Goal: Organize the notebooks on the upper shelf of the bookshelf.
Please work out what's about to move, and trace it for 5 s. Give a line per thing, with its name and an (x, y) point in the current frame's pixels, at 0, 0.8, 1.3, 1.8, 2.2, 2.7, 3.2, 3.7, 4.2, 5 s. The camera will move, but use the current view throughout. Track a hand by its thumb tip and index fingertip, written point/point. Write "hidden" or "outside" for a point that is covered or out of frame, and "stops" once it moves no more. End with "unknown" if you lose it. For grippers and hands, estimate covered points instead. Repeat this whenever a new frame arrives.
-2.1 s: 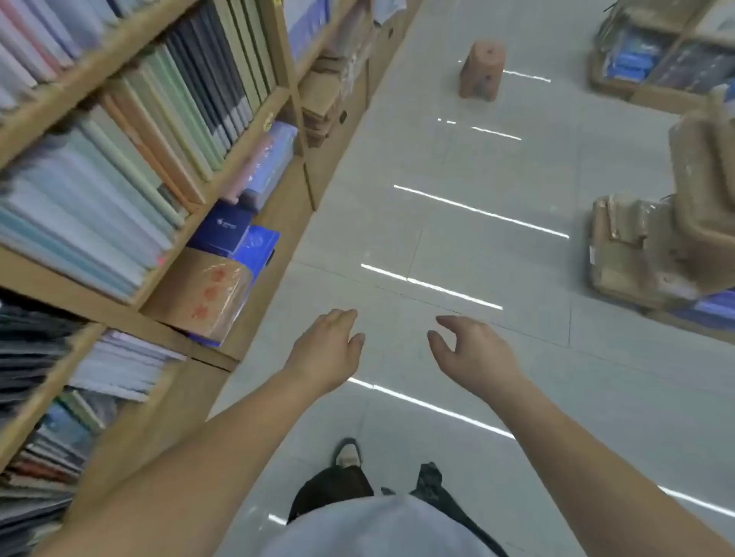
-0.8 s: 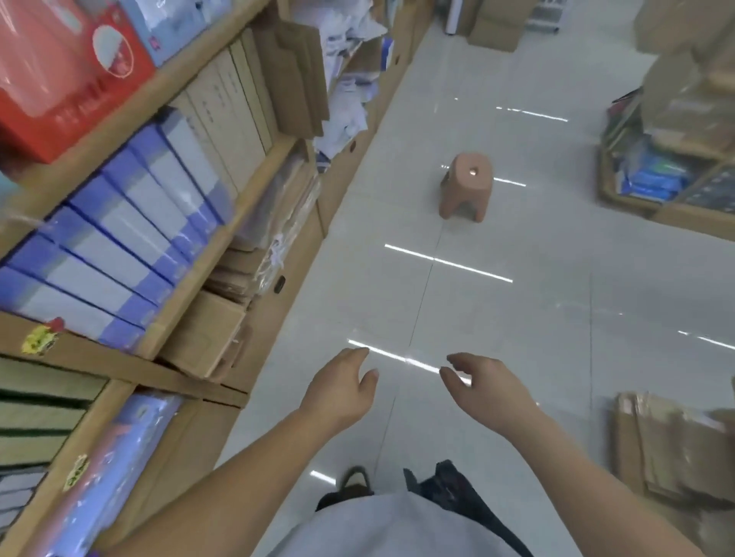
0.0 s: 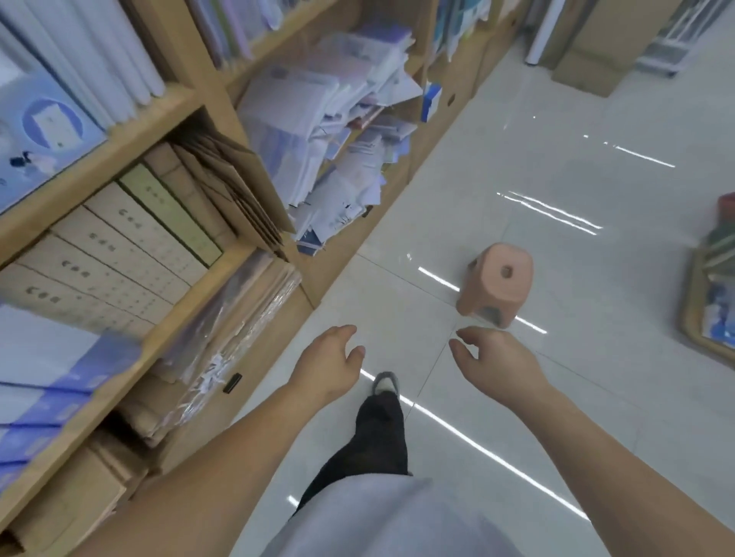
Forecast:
stack of lilac notebooks: (293, 101) (293, 101) (293, 101) (293, 101) (293, 101) (293, 101) (293, 101) (293, 101) (295, 112) (341, 83)
left hand: (359, 346)/(349, 324) (455, 133)/(444, 134) (403, 72)/(401, 75) (393, 94)/(387, 98) (384, 133)/(386, 136) (403, 107)/(398, 100) (408, 93)/(400, 79) (324, 154)/(309, 146) (325, 165)/(291, 160) (324, 161)/(300, 148)
right hand: (456, 341)/(457, 330) (494, 96)/(487, 104) (428, 39)/(425, 49) (404, 74)/(404, 79) (393, 128)/(393, 133) (409, 99)/(411, 103) (413, 73)/(400, 73) (337, 123)/(322, 113) (326, 119)/(305, 108) (380, 93)/(348, 70)

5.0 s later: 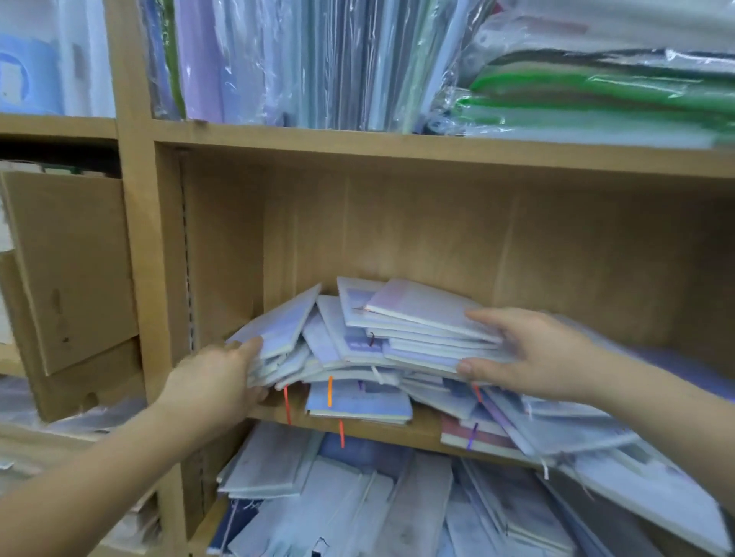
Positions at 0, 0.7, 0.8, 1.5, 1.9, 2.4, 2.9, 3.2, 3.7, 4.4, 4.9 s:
stack of blue watercolor notebooks: (279, 335) (264, 343) (264, 343) (264, 343) (273, 341) (290, 322) (343, 311) (306, 337) (291, 350) (293, 336) (293, 346)
stack of lilac notebooks: (434, 319) (437, 315) (437, 315) (433, 324) (426, 316) (447, 323) (476, 326) (487, 328) stops
left hand: (276, 383)/(266, 329) (489, 403)/(522, 371) (476, 399)/(519, 367) (394, 358)/(399, 313) (251, 390)/(255, 330) (277, 362)/(269, 315) (335, 368)/(337, 311) (281, 357)/(292, 361) (250, 366)/(253, 375) (278, 365)/(284, 367) (269, 348)/(277, 370)
right hand: (461, 365)/(463, 309) (682, 404)/(649, 357) (728, 400)/(672, 354) (475, 367)/(473, 301) (307, 396)/(292, 337) (378, 339)/(339, 304) (423, 324)/(418, 310) (292, 363)/(291, 343) (320, 333)/(328, 355) (386, 376)/(393, 322) (305, 389)/(308, 330)

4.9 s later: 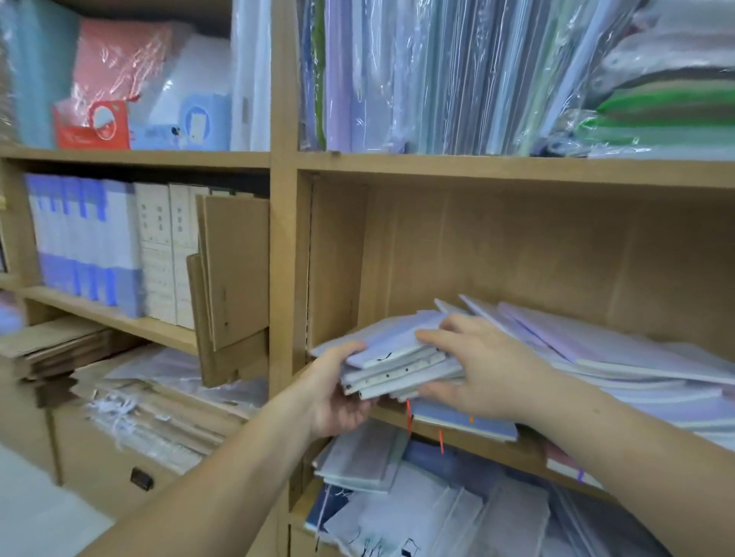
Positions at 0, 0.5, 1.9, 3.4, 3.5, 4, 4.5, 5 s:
stack of blue watercolor notebooks: (393, 350) (400, 245) (671, 354) stops
stack of white notebooks with purple band: hidden hidden (456, 343) (491, 349) (492, 353) (452, 316) (505, 267) (502, 360)
blue notebook with orange ribbon: (492, 380) (492, 380) (492, 380) (492, 380) (492, 380) (492, 380) (492, 380) (417, 358)
stack of lilac notebooks: (609, 350) (609, 350) (557, 357) (568, 345) (567, 347) (572, 354) (576, 408) (576, 408)
left hand: (377, 350)/(381, 370) (401, 258)/(401, 255) (393, 366)/(395, 367) (505, 332)/(483, 351) (522, 345)/(497, 354) (429, 300)/(422, 304) (456, 264)/(468, 269) (436, 373)/(429, 375)
right hand: (417, 389)/(414, 337) (450, 302)/(444, 235) (475, 378)/(474, 344) (535, 379)/(528, 330) (547, 392)/(530, 343) (587, 418)/(582, 371) (568, 274)/(569, 264) (571, 364)/(577, 364)

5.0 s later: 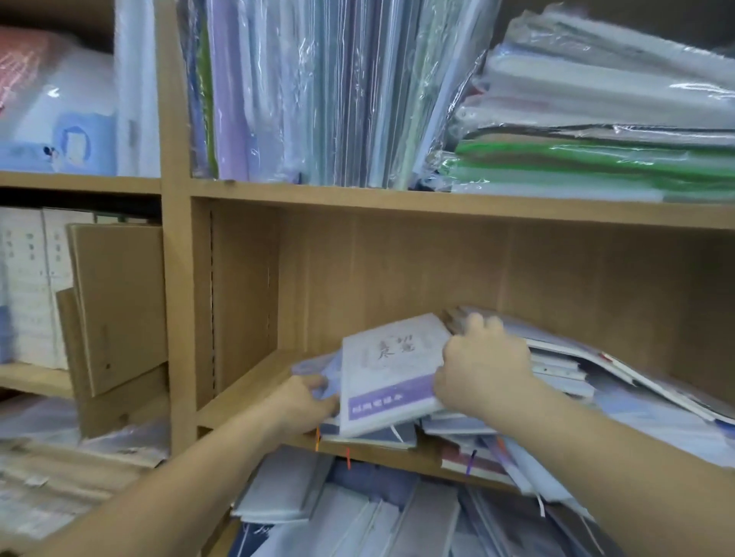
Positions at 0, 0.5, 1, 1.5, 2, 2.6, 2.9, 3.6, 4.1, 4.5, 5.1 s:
stack of white notebooks with purple band: (394, 373) (383, 361) (383, 364) (412, 375) (306, 392) (361, 363) (395, 365) (339, 372) (304, 357) (119, 371) (155, 422)
blue notebook with orange ribbon: (322, 379) (326, 378) (340, 326) (550, 341) (555, 349) stops
thin blue and lavender notebook: hidden hidden (299, 398) (299, 398) (299, 398) (299, 398) (299, 398) hidden hidden (280, 390) (301, 375)
left hand: (340, 392)/(335, 394) (314, 375)/(312, 379) (301, 321)/(317, 332) (437, 298)/(439, 304) (264, 426)/(274, 431) (336, 375)/(337, 376) (366, 376)/(348, 375) (290, 401)/(294, 365) (253, 412)/(245, 375) (112, 408)/(100, 363) (135, 429)/(136, 391)
right hand: (450, 371)/(456, 370) (372, 408)/(411, 377) (396, 385)/(436, 381) (582, 350)/(606, 330) (315, 434)/(314, 384) (402, 372)/(406, 352) (422, 395)/(427, 387) (392, 377)/(384, 359) (374, 379)/(376, 336) (279, 392)/(297, 380) (309, 364)/(317, 374)

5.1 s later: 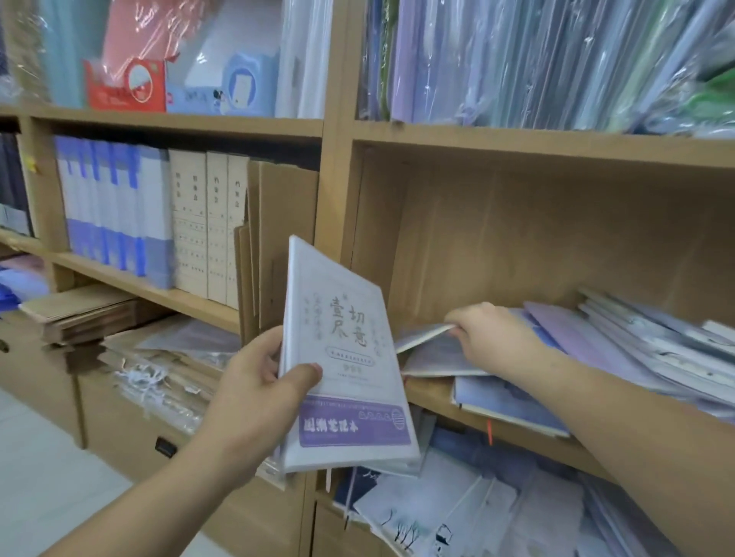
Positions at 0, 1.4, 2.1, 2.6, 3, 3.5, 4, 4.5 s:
stack of white notebooks with purple band: (345, 362) (348, 381) (409, 336) (633, 392) (577, 349) (416, 269) (406, 304) (411, 293)
thin blue and lavender notebook: (434, 339) (436, 325) (466, 248) (668, 327) (716, 336) stops
left hand: (318, 364)/(316, 329) (316, 385)/(316, 351) (339, 349)/(321, 257) (544, 371)/(549, 309) (499, 342)/(474, 261) (352, 318)/(329, 237) (362, 341)/(329, 289) (337, 321)/(350, 279)
right hand: (452, 328)/(460, 341) (450, 335)/(441, 333) (587, 276)/(550, 249) outside (627, 292)/(614, 285) (448, 288)/(457, 260) (447, 304)/(451, 288) (455, 306)/(455, 312)

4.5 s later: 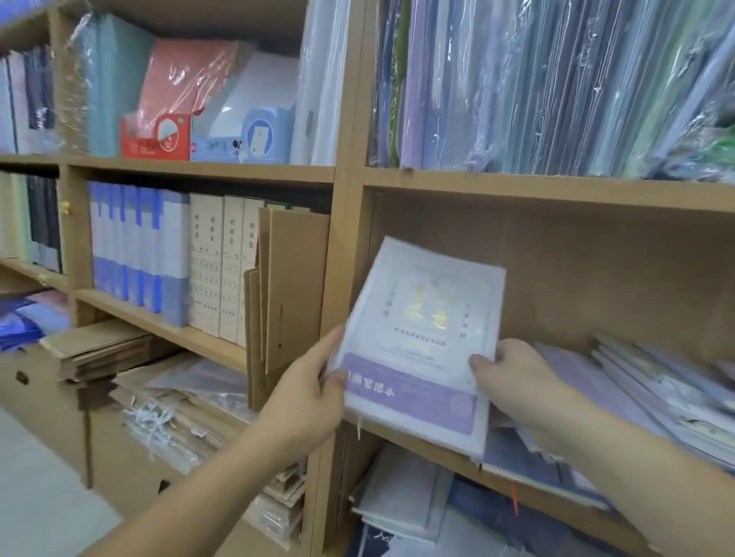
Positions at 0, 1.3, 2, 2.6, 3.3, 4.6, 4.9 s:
stack of white notebooks with purple band: (423, 342) (403, 410) (413, 409) (420, 391) (435, 396) stops
stack of lilac notebooks: (591, 396) (591, 396) (591, 396) (587, 390) (648, 413) (616, 412) (617, 402)
blue notebook with red ribbon: (534, 465) (534, 465) (534, 465) (534, 465) (523, 464) (553, 474) (559, 475)
left hand: (345, 370)/(358, 326) (370, 458)/(370, 436) (432, 481)/(427, 455) (432, 437)/(436, 414) (518, 393)/(498, 431) (513, 416)/(526, 436) (547, 403)/(554, 412)
right hand: (470, 354)/(470, 361) (413, 493)/(429, 447) (468, 430)/(470, 420) (477, 391)/(491, 405) (618, 498)/(577, 404) (589, 466)/(591, 427) (593, 453)/(596, 427)

